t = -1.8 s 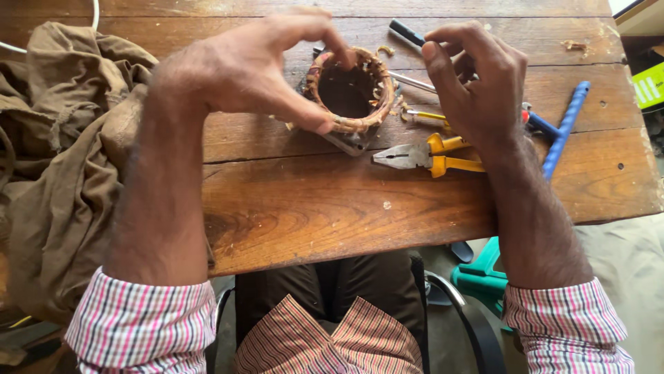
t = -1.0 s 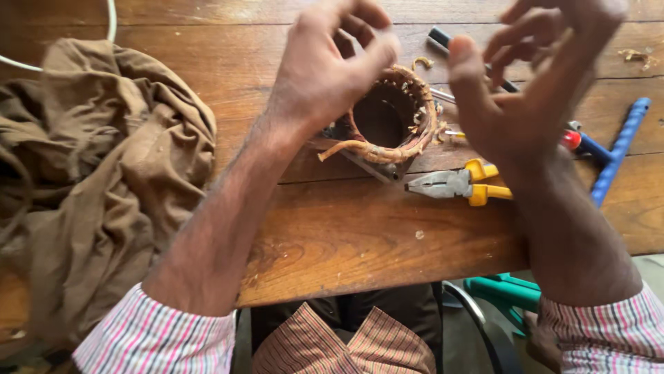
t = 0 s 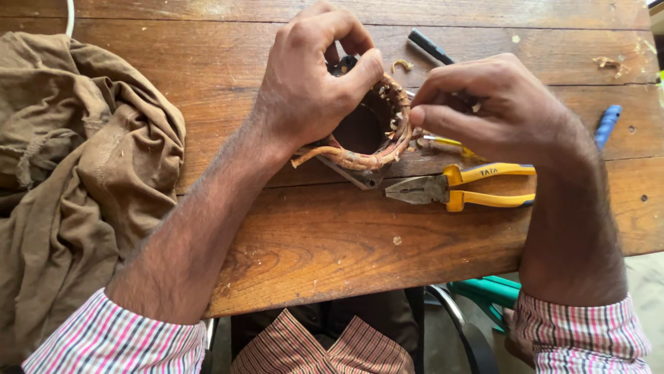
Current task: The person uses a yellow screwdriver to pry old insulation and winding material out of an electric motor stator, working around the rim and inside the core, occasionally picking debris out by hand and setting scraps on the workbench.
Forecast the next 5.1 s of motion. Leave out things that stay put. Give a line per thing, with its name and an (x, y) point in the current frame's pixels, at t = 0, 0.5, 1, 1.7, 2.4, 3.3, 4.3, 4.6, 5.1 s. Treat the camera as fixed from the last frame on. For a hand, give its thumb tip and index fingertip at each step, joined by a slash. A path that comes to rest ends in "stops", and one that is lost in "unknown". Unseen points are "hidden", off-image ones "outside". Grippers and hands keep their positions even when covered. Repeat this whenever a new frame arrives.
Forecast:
electric motor stator with copper windings: (361, 127) (358, 130) (356, 123) (369, 112) (372, 111) (372, 109) (373, 114) (366, 109) (344, 84)
small yellow screwdriver: (465, 149) (465, 149) (465, 149) (465, 149) (465, 149) (465, 149) (465, 149) (460, 146) (457, 60)
left hand: (375, 56)/(363, 59) (369, 53)/(359, 57) (363, 54)/(359, 56) (386, 108)/(388, 94) (385, 113)/(382, 99) (382, 113)/(380, 99) (392, 97)/(399, 63) (378, 83)/(376, 64) (329, 55)/(315, 42)
right hand: (416, 119)/(417, 109) (425, 138)/(416, 133) (416, 126)/(420, 115) (430, 53)/(426, 32) (429, 57)/(426, 43) (411, 89)/(403, 82) (461, 146)/(470, 122) (457, 153)/(460, 140) (429, 58)/(453, 33)

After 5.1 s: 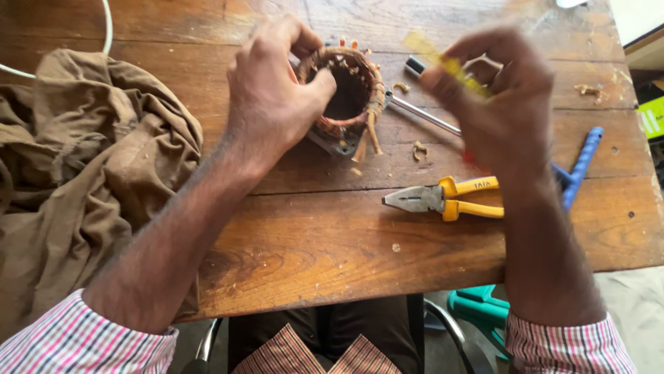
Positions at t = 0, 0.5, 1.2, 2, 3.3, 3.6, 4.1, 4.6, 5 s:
electric motor stator with copper windings: (341, 98) (356, 109) (355, 109) (358, 109) (358, 106) (365, 110) (364, 113) stops
small yellow screwdriver: (452, 69) (398, 87) (391, 93) (382, 117) (336, 129) (356, 128) (378, 133) (387, 134) (384, 132)
left hand: (326, 67)/(313, 54) (338, 85)/(331, 65) (337, 85)/(332, 64) (338, 84)/(344, 57) (357, 89)/(356, 57) (349, 96)/(353, 54) (353, 88)/(354, 63) (344, 72)/(338, 68) (355, 57)/(344, 67)
right hand: (425, 69)/(449, 45) (401, 87)/(418, 85) (385, 89)/(405, 94) (370, 114)/(373, 91) (376, 115)/(376, 100) (368, 113)/(365, 97) (367, 109)/(370, 85) (379, 113)/(398, 107) (376, 115)/(388, 95)

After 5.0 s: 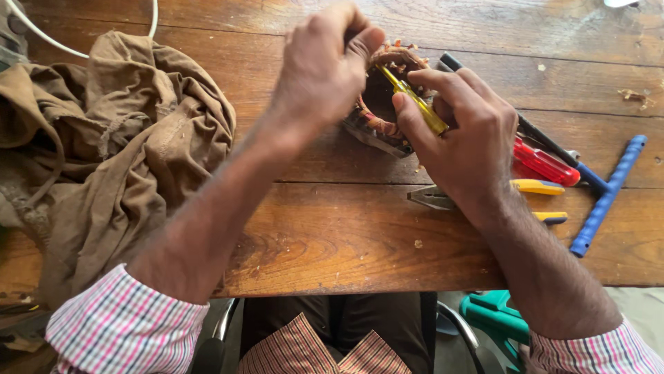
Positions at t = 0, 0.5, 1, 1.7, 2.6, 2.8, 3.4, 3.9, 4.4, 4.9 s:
electric motor stator with copper windings: (389, 100) (396, 103) (395, 105) (398, 105) (398, 106) (397, 105) (395, 107) (393, 110) (392, 110) (400, 124)
small yellow screwdriver: (415, 101) (421, 104) (444, 96) (431, 102) (430, 100) (421, 85) (413, 95) (439, 106) (439, 108) (447, 105)
left hand: (383, 32)/(370, 44) (386, 88)/(372, 86) (391, 109)/(373, 118) (397, 115)/(365, 115) (398, 117)/(372, 121) (398, 117)/(371, 123) (398, 119)/(380, 123) (381, 105)/(365, 56) (385, 108)/(357, 41) (388, 127)/(379, 83)
right hand: (401, 99)/(417, 77) (405, 97)/(419, 82) (452, 86)/(454, 86) (424, 94)/(434, 88) (423, 98)/(433, 90) (421, 83)/(436, 80) (410, 93)/(419, 85) (432, 100)/(437, 93) (421, 105)/(440, 93) (430, 100)/(480, 92)

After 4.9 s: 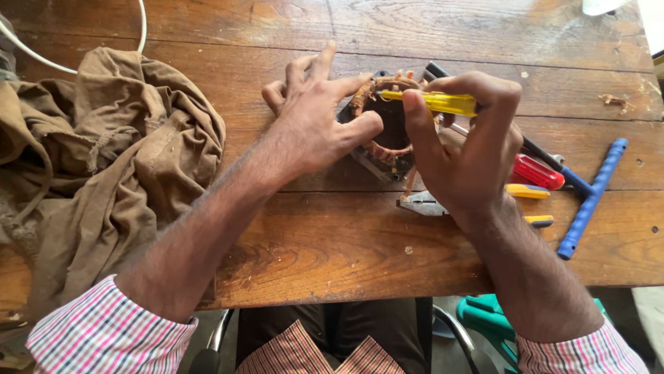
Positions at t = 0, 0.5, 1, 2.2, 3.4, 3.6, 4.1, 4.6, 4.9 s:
electric motor stator with copper windings: (384, 125) (391, 126) (392, 126) (392, 126) (395, 143) stops
small yellow screwdriver: (431, 101) (464, 103) (477, 88) (458, 76) (560, 54) (521, 62) (459, 203) stops
brown cloth: (109, 168) (109, 168) (109, 168) (109, 168) (109, 168) (125, 160) (63, 298) (268, 289) (111, 371)
right hand: (411, 96)/(465, 85) (445, 93)/(483, 87) (457, 81)/(476, 81) (482, 53)/(508, 45) (533, 61)/(568, 55) (512, 67)/(536, 67) outside (277, 357)/(288, 312) outside

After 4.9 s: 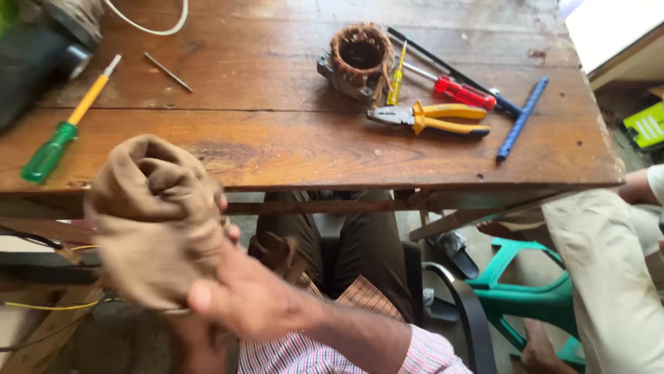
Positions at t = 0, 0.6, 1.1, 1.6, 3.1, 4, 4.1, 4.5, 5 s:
electric motor stator with copper windings: (357, 61) (357, 61) (357, 61) (357, 61) (356, 51) stops
small yellow screwdriver: (397, 77) (397, 77) (397, 77) (397, 77) (376, 5) (370, 0) (371, 2) (369, 2) outside
brown cloth: (158, 218) (324, 176) (174, 248) (175, 131) (185, 48) stops
left hand: (196, 259)/(186, 199) (331, 307)/(320, 259) (146, 235)/(142, 209) (154, 80)/(137, 64) (352, 67)/(347, 45) (352, 67)/(350, 42) stops
right hand: (210, 283)/(193, 221) (312, 161)/(321, 144) (226, 329)/(220, 289) (410, 55)/(420, 49) (376, 17)/(388, 7) (369, 18)/(382, 5) (369, 19)/(382, 5) (367, 20)/(381, 6) (371, 15)/(381, 6)

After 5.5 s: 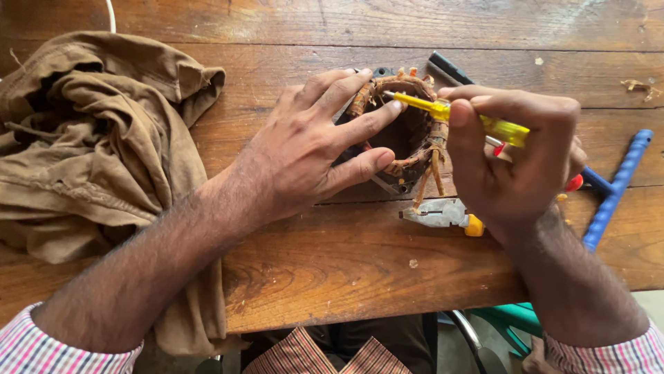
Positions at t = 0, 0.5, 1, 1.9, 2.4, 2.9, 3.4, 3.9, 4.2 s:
small yellow screwdriver: (461, 115) (453, 114) (452, 112) (456, 116) (451, 118) (441, 126) (414, 139) (489, 115) (489, 99)
left hand: (385, 164)/(390, 107) (386, 166)/(391, 108) (387, 165)/(391, 108) (386, 164)/(371, 105) (387, 165)/(374, 105) (388, 160)/(372, 102) (387, 159)/(363, 131) (385, 159)/(361, 97) (372, 127)/(355, 82)
right hand: (452, 97)/(486, 98) (445, 100)/(477, 100) (435, 108)/(467, 105) (450, 102)/(471, 106) (444, 103)/(465, 113) (419, 126)/(449, 124) (392, 137)/(420, 139) (464, 102)/(500, 92) (473, 102)/(528, 84)

